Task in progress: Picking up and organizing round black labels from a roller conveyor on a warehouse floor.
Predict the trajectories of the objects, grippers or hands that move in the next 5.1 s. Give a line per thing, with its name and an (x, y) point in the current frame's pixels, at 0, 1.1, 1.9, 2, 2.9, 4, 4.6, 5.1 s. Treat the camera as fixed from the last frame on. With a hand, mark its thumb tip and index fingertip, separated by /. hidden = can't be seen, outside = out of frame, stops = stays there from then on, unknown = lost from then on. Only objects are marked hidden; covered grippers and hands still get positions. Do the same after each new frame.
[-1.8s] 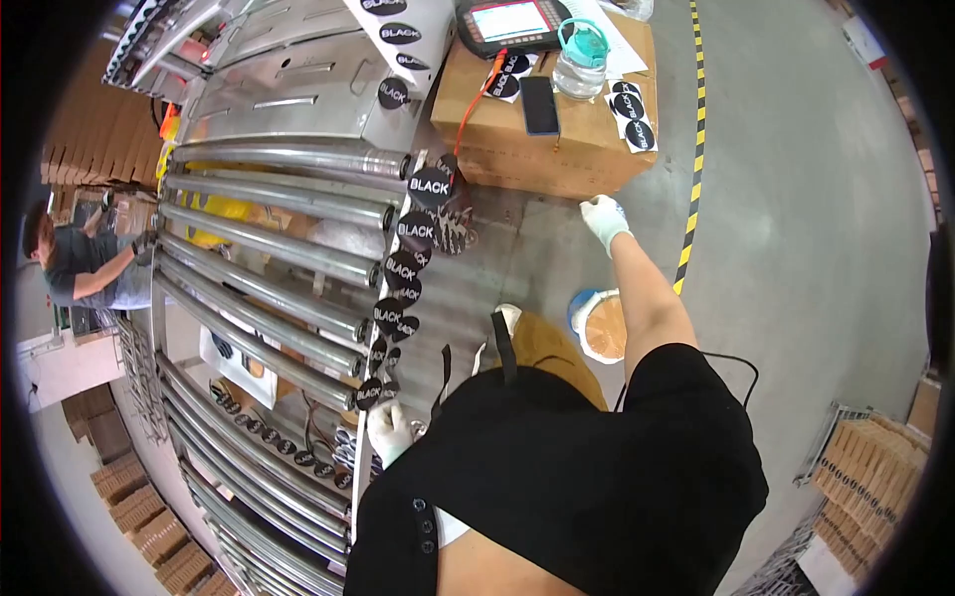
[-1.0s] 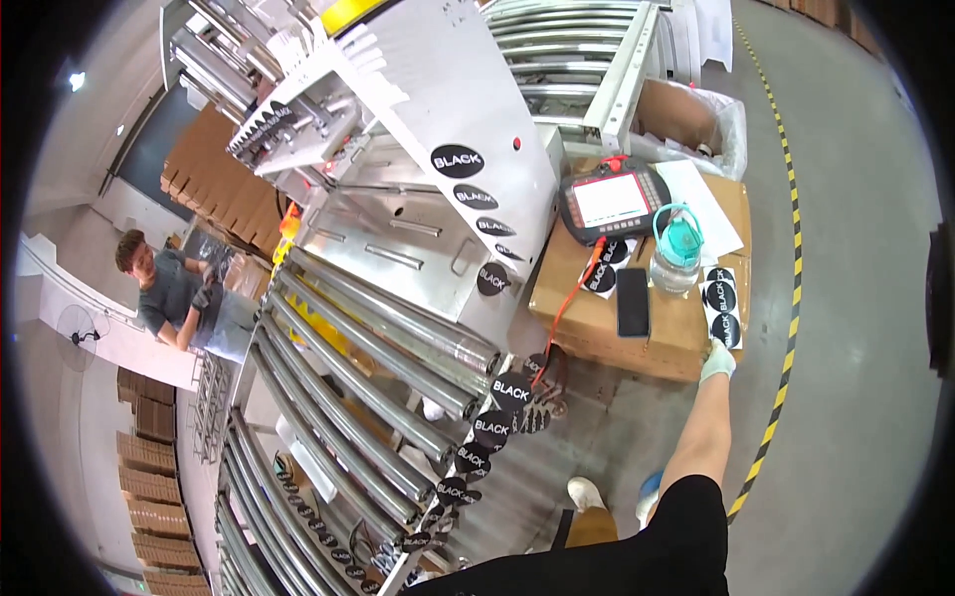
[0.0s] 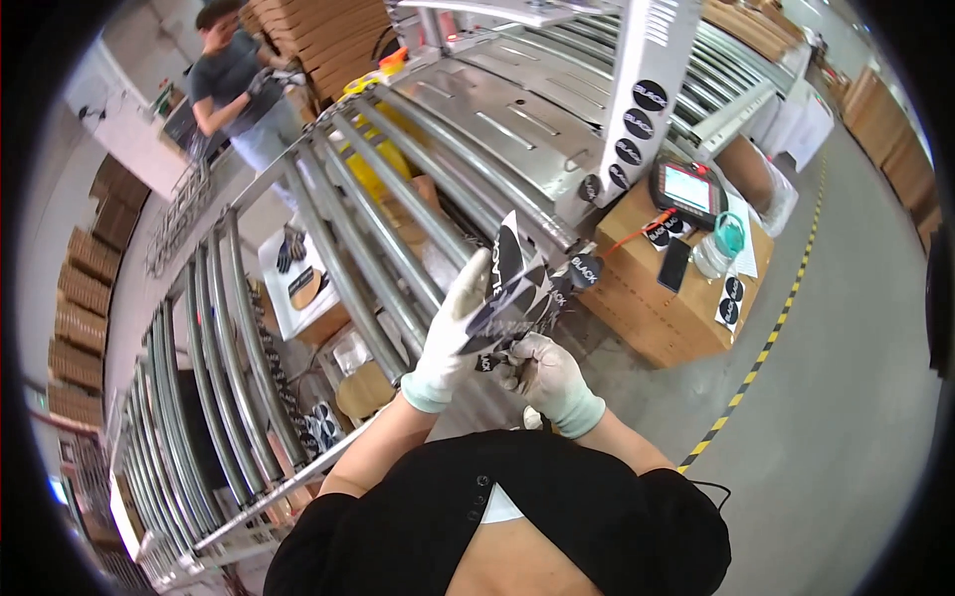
white sheet of round black labels: (510, 310) (323, 392) (334, 427) (345, 421) (364, 427) (375, 446) (379, 444) (407, 444)
white sheet of round black labels: (510, 250) (312, 328) (328, 352) (320, 353) (360, 426) (376, 451) (386, 452) (398, 461)
round black label: hidden (331, 354) (350, 387) (355, 384) (370, 385) (382, 408) (382, 409) (412, 414)
round black label: hidden (371, 397) (379, 438) (384, 435) (409, 439) (414, 444) (419, 442) (441, 448)
left hand: (498, 309)/(483, 250) (333, 368)/(337, 353) (315, 369)/(328, 356) (306, 365)/(318, 349) (328, 371)/(346, 363) (362, 379)/(371, 376) (364, 386)/(372, 384) (390, 393)/(400, 390)
right hand: (514, 342)/(509, 343) (348, 354)/(338, 317) (367, 377)/(371, 372) (371, 372)/(375, 367) (381, 370)/(383, 349) (368, 398)/(360, 385) (372, 401)/(362, 395) (401, 404)/(395, 394)

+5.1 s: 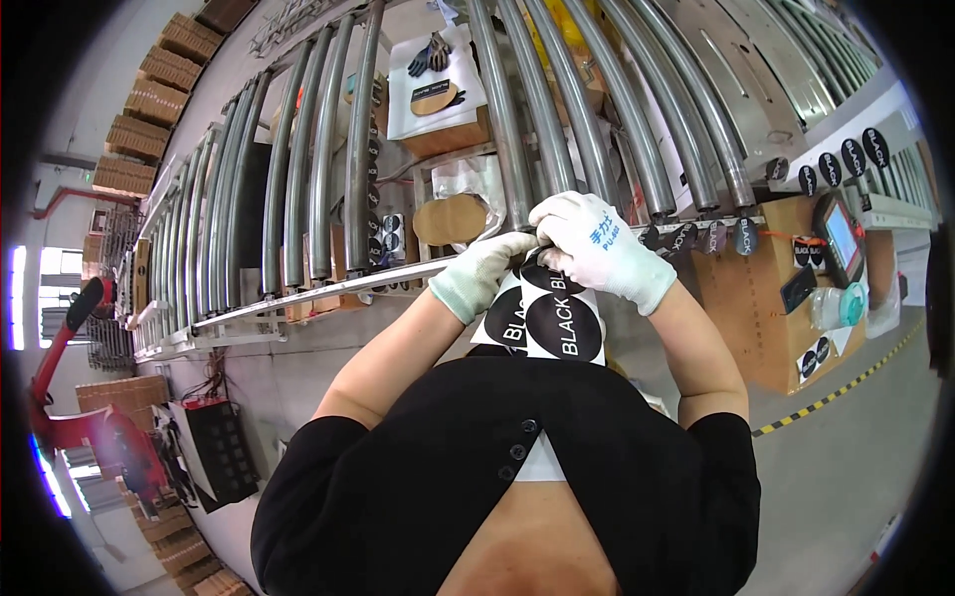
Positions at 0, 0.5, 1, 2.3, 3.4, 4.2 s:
white sheet of round black labels: (563, 310) (604, 322) (619, 313) (560, 286) (439, 260) (453, 254)
white sheet of round black labels: (503, 316) (550, 334) (555, 334) (529, 327) hidden hidden
round black label: (552, 273) (592, 290) (608, 280) (643, 221) (615, 239) (620, 271)
round black label: (564, 326) (608, 339) (621, 330) (567, 298) (437, 271) (452, 267)
left hand: (536, 236)/(549, 239) (578, 255)/(589, 260) (573, 258)/(582, 266) (520, 265)/(533, 267) (416, 236)/(433, 236) (436, 236)/(450, 233)
right hand: (549, 256)/(549, 241) (596, 271)/(600, 263) (634, 262)/(635, 249) (658, 213)/(663, 195) (615, 230)/(636, 215) (614, 261)/(632, 257)

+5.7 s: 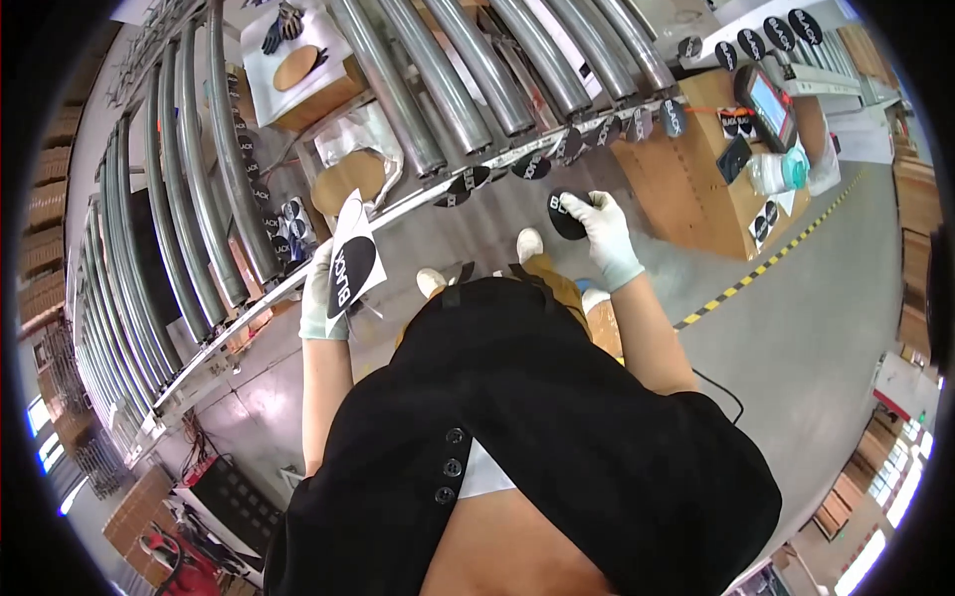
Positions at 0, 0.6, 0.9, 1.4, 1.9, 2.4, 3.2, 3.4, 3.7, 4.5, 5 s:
white sheet of round black labels: (354, 256) (356, 261) (338, 289) (311, 345) (293, 377) (276, 376) (259, 377) (264, 417) (309, 435) (342, 364) (349, 361)
round black label: (569, 213) (552, 226) (529, 209) (344, 182) (324, 227) (314, 245) (316, 258) hidden hidden hidden hidden
round black label: (352, 270) (353, 277) (336, 303) (313, 363) (295, 400) (277, 400) (266, 400) (272, 436) (315, 449) hidden hidden
left hand: (330, 241)/(347, 236) (340, 242)/(355, 239) (314, 271)/(333, 265) (287, 312)/(303, 311) (279, 343)/(289, 337) (259, 342)/(269, 331) (236, 347)/(244, 346) (243, 389)/(251, 385) (294, 420)/(297, 412) (335, 350)/(340, 352) (343, 345)/(348, 347)
right hand: (563, 196)/(574, 193) (545, 208)/(551, 207) (527, 188)/(525, 183) (348, 180)/(364, 167) (328, 244)/(341, 244) (328, 267)/(333, 252) (291, 191)/(298, 198) (227, 302)/(236, 310) (298, 352)/(303, 351) (301, 204)/(307, 205) (307, 201)/(314, 204)

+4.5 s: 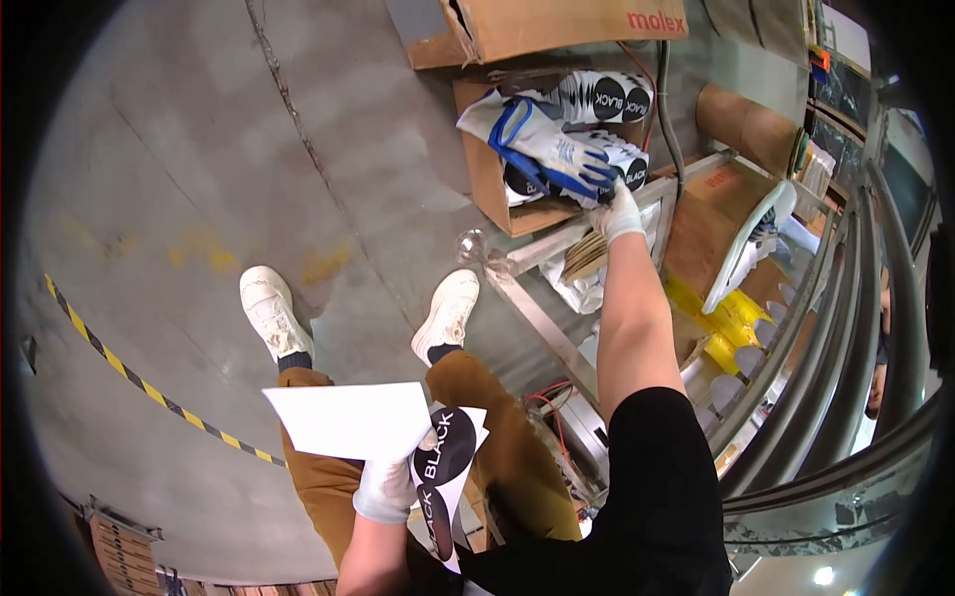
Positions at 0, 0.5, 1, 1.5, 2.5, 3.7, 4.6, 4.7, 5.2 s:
white sheet of round black labels: (355, 420) (360, 421) (372, 417) (366, 560) hidden (796, 589) outside outside (726, 583)
white sheet of round black labels: (443, 477) (446, 473) (455, 474) outside outside (844, 567) outside outside outside
round black label: hidden hidden hidden hidden hidden outside outside outside (713, 590)
stack of black label sheets: (621, 167) (609, 173) (636, 177) (645, 423) (823, 530) (827, 564) hidden hidden hidden
left hand: (416, 425)/(419, 442) (420, 423)/(423, 439) (431, 423)/(432, 440) (397, 568)/(396, 544) unknown
right hand: (610, 172)/(595, 169) (602, 177)/(591, 182) (626, 172)/(622, 171) (624, 384)/(601, 361) (826, 460)/(828, 449) (798, 589)/(807, 575) (734, 592)/(742, 581) outside/(742, 589) outside/(739, 590)

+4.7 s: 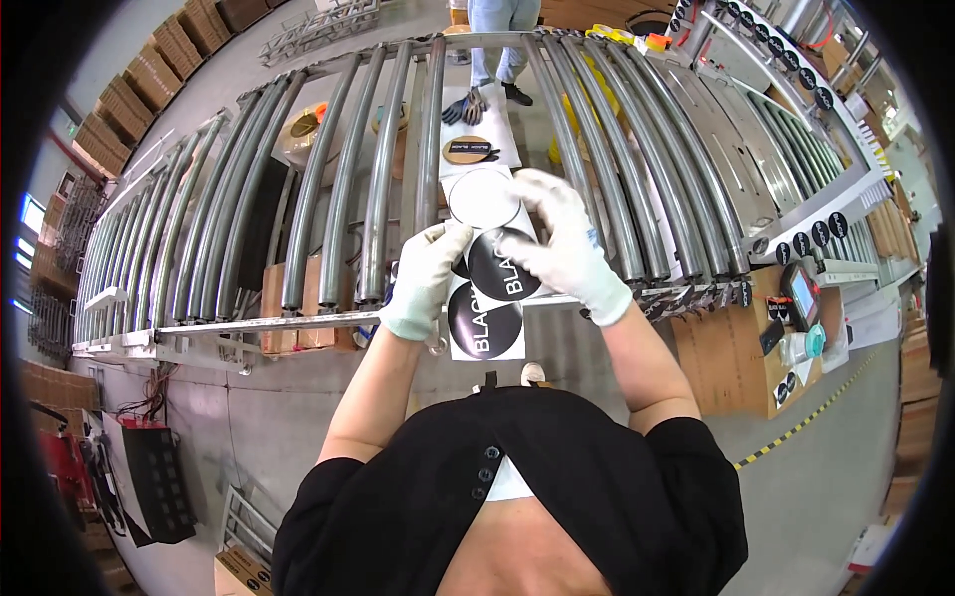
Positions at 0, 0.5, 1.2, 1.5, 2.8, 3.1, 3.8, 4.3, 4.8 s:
white sheet of round black labels: (495, 232) (521, 225) (505, 252) (513, 239) (513, 211) (515, 254) (524, 207) (494, 253) (483, 282)
white sheet of round black labels: (483, 313) (505, 297) (487, 337) (492, 334) (504, 321) (530, 355) (468, 242) (457, 231) (445, 250)
round black label: (504, 264) (525, 249) (520, 280) (516, 275) (520, 244) (528, 285) (528, 249) (493, 282) (480, 300)
left hand: (469, 226)/(481, 231) (496, 215)/(513, 218) (482, 266)/(496, 272) (483, 256)/(495, 257) (485, 244)/(488, 235) (495, 336)/(504, 321) (485, 209)/(491, 214) (468, 244)/(483, 233) (458, 268)/(467, 255)
right hand: (507, 244)/(512, 196) (523, 253)/(507, 206) (508, 237)/(513, 202) (522, 232)/(528, 193) (523, 230)/(524, 206) (529, 266)/(528, 247) (537, 226)/(537, 212) (489, 269)/(481, 239) (476, 272)/(472, 261)

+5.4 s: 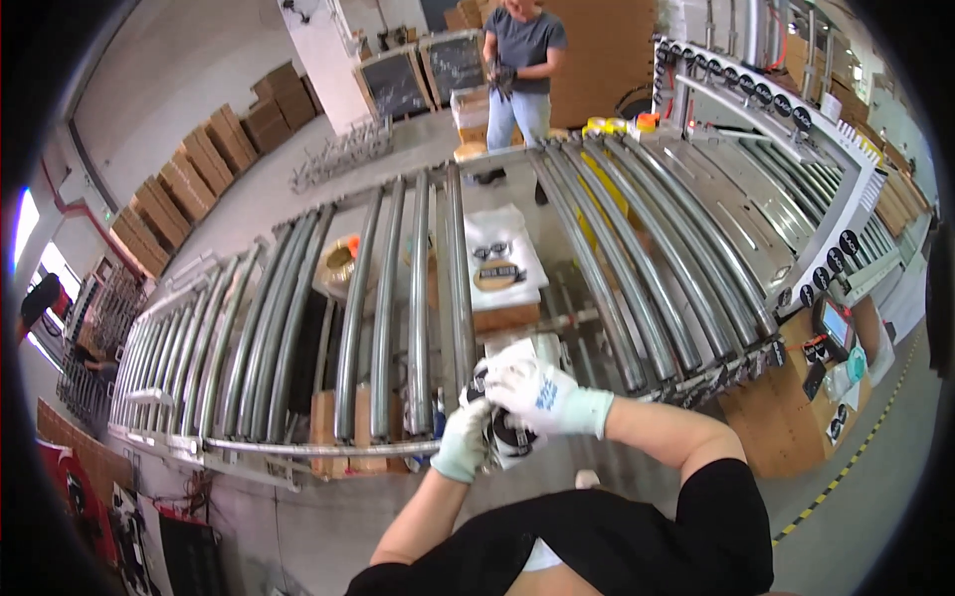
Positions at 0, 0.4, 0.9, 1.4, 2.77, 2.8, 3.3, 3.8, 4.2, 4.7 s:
white sheet of round black labels: (515, 405) (494, 380) (459, 384) (469, 390) (431, 397) (429, 396) (480, 378) (497, 372) (536, 409) (611, 343)
white sheet of round black labels: (475, 390) (456, 364) (416, 356) (434, 366) (454, 390) (453, 386) (434, 363) (424, 386) (460, 397) (581, 410)
round black label: (513, 432) (499, 406) (463, 407) (466, 409) (558, 425) (556, 422) hidden hidden hidden hidden
left hand: (492, 399)/(500, 385) (472, 374)/(488, 363) (444, 380)/(457, 375) (444, 374)/(454, 362) (403, 395)/(412, 392) (402, 395)/(411, 394) (459, 377)/(459, 382) (423, 402)/(424, 377) (448, 401)/(454, 385) (564, 409)/(578, 400)
right hand: (510, 416)/(499, 398) (498, 393)/(491, 386) (466, 390)/(443, 371) (460, 399)/(451, 389) (551, 427)/(548, 426) (551, 426)/(547, 425) (505, 356)/(494, 357) (500, 363)/(492, 348) (539, 387)/(529, 375) (598, 372)/(585, 358)

